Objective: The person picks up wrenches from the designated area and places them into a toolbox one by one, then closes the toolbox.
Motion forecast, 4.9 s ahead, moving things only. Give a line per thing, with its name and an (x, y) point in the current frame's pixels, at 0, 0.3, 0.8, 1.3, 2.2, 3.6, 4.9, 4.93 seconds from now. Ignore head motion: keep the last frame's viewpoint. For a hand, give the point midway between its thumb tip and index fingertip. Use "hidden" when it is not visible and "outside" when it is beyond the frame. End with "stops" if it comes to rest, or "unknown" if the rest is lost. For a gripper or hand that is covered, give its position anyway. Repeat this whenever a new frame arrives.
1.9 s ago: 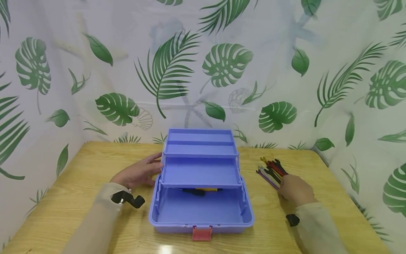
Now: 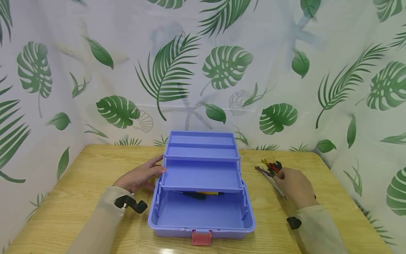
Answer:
small purple wrench: (271, 177) (270, 177) (271, 174) (269, 162) (270, 152) (255, 149) (217, 180) (216, 180)
right hand: (277, 178) (275, 178) (275, 175) (275, 163) (277, 154) (267, 153) (228, 175) (227, 175)

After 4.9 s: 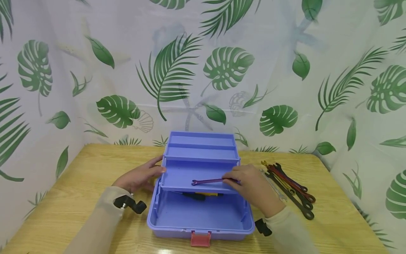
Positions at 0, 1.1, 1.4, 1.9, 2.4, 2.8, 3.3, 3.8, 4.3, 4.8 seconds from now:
small purple wrench: (216, 181) (208, 187) stops
small silver wrench: (274, 186) (274, 186) (274, 186) (274, 186) (274, 186) (271, 183) (271, 183) (267, 183) stops
right hand: (227, 176) (224, 177) (254, 165) (281, 183) (280, 183) (278, 184) (277, 183) (272, 182) (279, 191) (278, 188)

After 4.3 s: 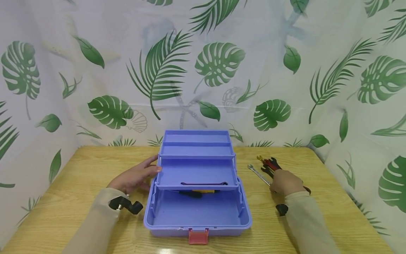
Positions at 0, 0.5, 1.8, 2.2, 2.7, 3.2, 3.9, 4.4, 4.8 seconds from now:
small silver wrench: (263, 179) (261, 179) (263, 179) (266, 179) (263, 177) (265, 175) stops
right hand: (275, 185) (274, 183) (269, 184) (269, 184) (268, 180) (267, 176) (267, 178) (267, 170) (267, 176)

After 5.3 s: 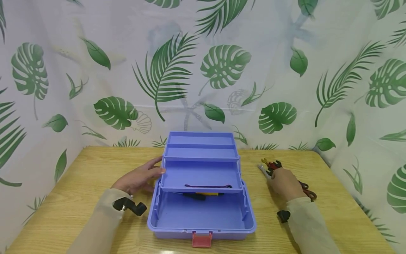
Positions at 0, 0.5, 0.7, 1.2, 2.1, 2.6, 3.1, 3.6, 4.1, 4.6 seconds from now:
small silver wrench: (270, 177) (269, 177) (268, 176) (267, 176) (265, 160) (261, 154) (258, 153) (249, 152) (234, 162) (216, 175)
right hand: (271, 180) (270, 179) (270, 178) (269, 177) (267, 161) (264, 154) (262, 154) (255, 154) (241, 162) (225, 172)

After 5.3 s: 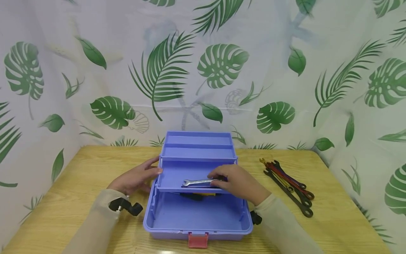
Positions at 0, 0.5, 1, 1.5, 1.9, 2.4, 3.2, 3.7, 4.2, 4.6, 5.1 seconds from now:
large black ratchet wrench: (287, 193) (287, 193) (286, 191) (281, 193) (281, 193) (276, 191) (268, 177) (265, 175) (266, 174) (265, 174) (263, 172)
right hand: (215, 177) (232, 163) (278, 180) (278, 182) (275, 180) (271, 179) (278, 185) (276, 184) (277, 182) (276, 182) (274, 179)

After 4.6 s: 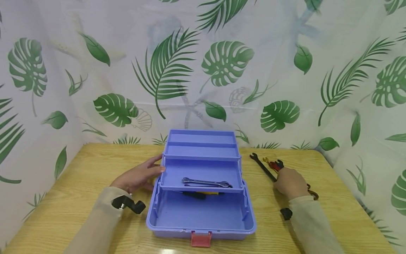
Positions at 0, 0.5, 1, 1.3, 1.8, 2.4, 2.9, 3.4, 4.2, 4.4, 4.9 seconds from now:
large black ratchet wrench: (269, 174) (267, 171) (264, 150) (257, 141) (236, 145) (225, 155) (220, 161) (211, 172) (202, 180) stops
right hand: (280, 181) (278, 179) (271, 162) (268, 151) (255, 152) (246, 158) (242, 161) (234, 167) (224, 175) (225, 176) (245, 163)

